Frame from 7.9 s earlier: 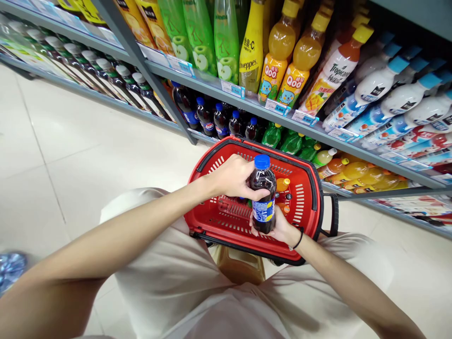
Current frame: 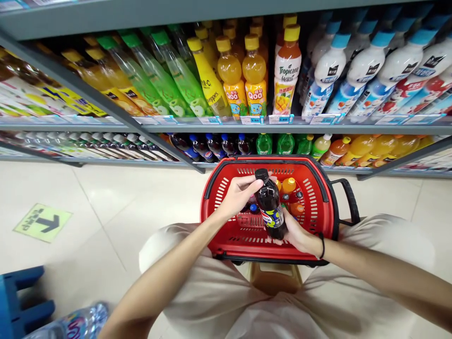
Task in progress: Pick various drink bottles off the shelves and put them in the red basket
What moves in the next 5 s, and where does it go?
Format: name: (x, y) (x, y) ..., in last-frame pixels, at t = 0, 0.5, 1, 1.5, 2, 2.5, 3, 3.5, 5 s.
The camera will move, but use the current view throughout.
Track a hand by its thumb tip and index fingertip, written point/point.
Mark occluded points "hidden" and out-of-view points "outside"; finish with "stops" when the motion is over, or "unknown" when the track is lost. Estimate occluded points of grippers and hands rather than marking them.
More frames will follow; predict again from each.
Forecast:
left hand: (264, 182)/(272, 176) (267, 189)/(276, 183) (268, 195)/(277, 184) (268, 196)/(277, 184) (268, 203)/(278, 186) (269, 206)/(277, 187) (270, 204)/(278, 186) (271, 204)/(278, 186) (275, 207)/(278, 185)

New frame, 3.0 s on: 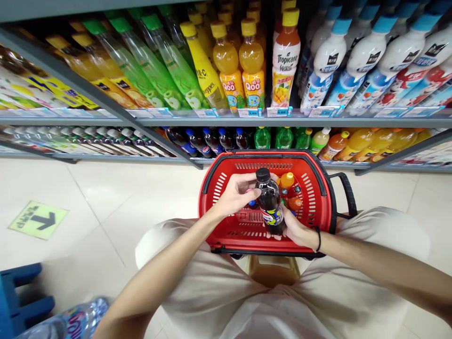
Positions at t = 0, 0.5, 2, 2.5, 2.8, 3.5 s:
black-capped Pepsi bottle with lime label: (270, 202) (270, 203) (270, 203) (270, 202) (261, 195) (264, 201)
left hand: (268, 196)/(276, 178) (268, 196)/(276, 178) (273, 198)/(275, 178) (273, 196)/(274, 175) (254, 165)/(253, 169) (264, 183)/(257, 183)
right hand: (276, 202)/(263, 220) (278, 202)/(265, 221) (278, 202)/(264, 220) (278, 201)/(262, 218) (275, 200)/(262, 217) (273, 198)/(273, 208)

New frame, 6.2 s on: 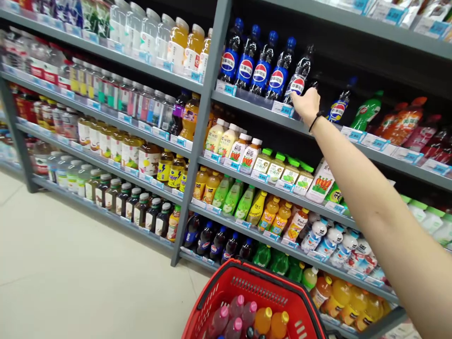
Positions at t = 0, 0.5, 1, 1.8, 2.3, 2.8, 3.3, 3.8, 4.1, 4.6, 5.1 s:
black-capped Pepsi bottle with black label: (299, 77) (308, 72) (351, 172) (297, 309) (285, 303) (286, 310) stops
right hand: (291, 92)/(295, 95) (292, 88)/(304, 89) (337, 189)/(333, 182) (303, 320)/outside (294, 331)/(288, 327) (293, 333)/outside (293, 331)/outside (292, 331)/outside (292, 331)/outside (293, 330)/outside (292, 331)/outside

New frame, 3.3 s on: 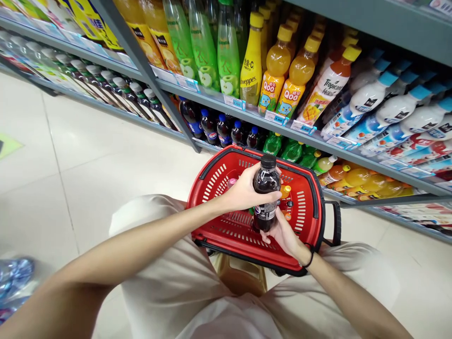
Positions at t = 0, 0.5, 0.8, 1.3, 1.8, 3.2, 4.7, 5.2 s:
black-capped Pepsi bottle with black label: (266, 194) (266, 194) (266, 194) (266, 194) (266, 194) (266, 194) (262, 176) (257, 182)
left hand: (284, 198)/(278, 175) (284, 194)/(277, 174) (286, 195)/(277, 175) (284, 194)/(277, 175) (286, 196)/(276, 175) (284, 195)/(277, 175) (223, 126)/(260, 139) (229, 128)/(252, 137)
right hand: (276, 206)/(261, 219) (276, 206)/(260, 219) (276, 206)/(260, 218) (276, 206)/(260, 215) (276, 206)/(260, 216) (274, 205)/(261, 215) (280, 206)/(275, 196) (272, 213)/(283, 192)

